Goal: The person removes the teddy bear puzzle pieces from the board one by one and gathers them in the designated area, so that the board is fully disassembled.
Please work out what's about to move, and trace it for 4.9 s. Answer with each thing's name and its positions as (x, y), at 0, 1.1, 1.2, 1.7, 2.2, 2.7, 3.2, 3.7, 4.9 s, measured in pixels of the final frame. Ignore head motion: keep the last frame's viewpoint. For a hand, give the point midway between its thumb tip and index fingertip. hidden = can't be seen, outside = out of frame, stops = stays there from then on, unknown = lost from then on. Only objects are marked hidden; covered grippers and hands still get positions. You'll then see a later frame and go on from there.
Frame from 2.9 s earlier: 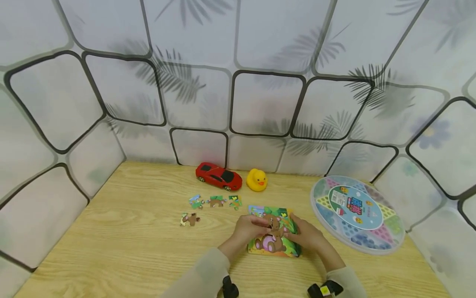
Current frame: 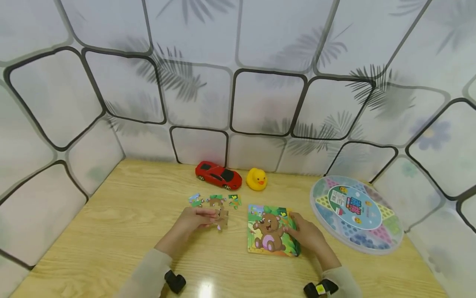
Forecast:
brown puzzle piece with bear's chin and chest: (221, 219) (210, 217) stops
left hand: (216, 216) (206, 214) (207, 211) (212, 204) (241, 212) (263, 219) (274, 226) stops

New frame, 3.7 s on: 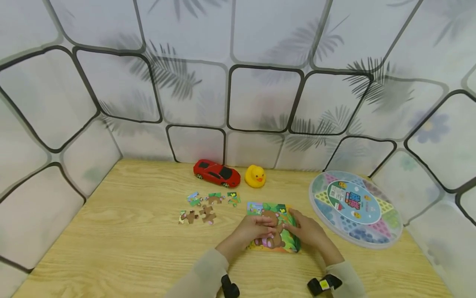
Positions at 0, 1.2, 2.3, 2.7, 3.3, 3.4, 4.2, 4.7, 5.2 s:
green puzzle piece with bear's paw: (286, 227) (286, 227) (287, 225) (287, 225) (278, 223) (273, 222) (242, 220) (229, 218) (228, 217)
left hand: (274, 224) (273, 223) (280, 221) (280, 221) (272, 220) (269, 218) (236, 216) (223, 210) (224, 206)

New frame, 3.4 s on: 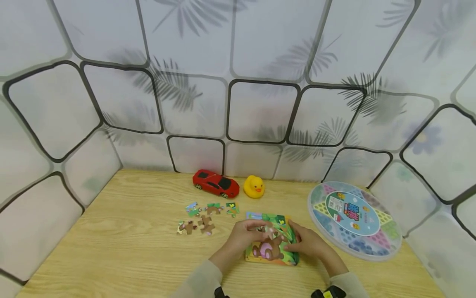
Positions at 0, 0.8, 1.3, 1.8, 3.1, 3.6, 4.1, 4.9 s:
green puzzle piece with bear's paw: (271, 232) (241, 229) (228, 227) stops
left hand: (268, 228) (235, 226) (221, 219) (223, 215) (252, 231) (254, 233) (255, 240) (257, 247)

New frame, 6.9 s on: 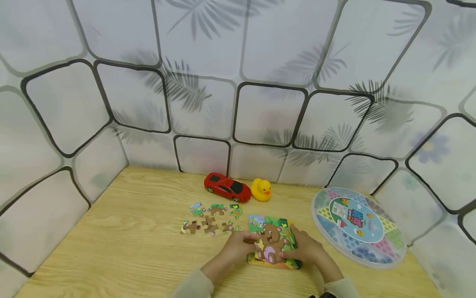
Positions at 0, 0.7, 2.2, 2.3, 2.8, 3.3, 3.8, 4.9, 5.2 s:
yellow corner puzzle piece with bear's foot: (259, 251) (259, 252) (244, 247) (236, 247) (199, 242) (187, 244) stops
left hand: (260, 243) (261, 242) (241, 234) (235, 234) (201, 231) (188, 234) (185, 233) (221, 235) (243, 240)

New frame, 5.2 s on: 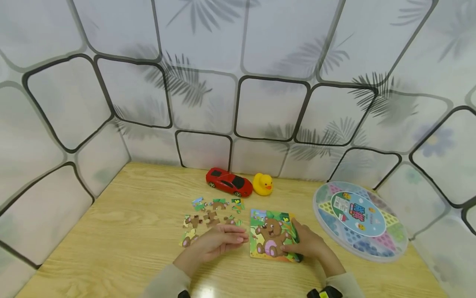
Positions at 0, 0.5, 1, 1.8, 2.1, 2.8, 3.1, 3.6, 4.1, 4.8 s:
puzzle piece with bear's pink belly and leg: (274, 250) (274, 250) (274, 250) (274, 250) (275, 250) (276, 248) (276, 248) (275, 248) (268, 245) (243, 245)
left hand: (244, 234) (267, 239) (262, 243) (262, 243) (261, 240) (269, 241) (271, 242) (268, 242) (260, 238) (235, 238)

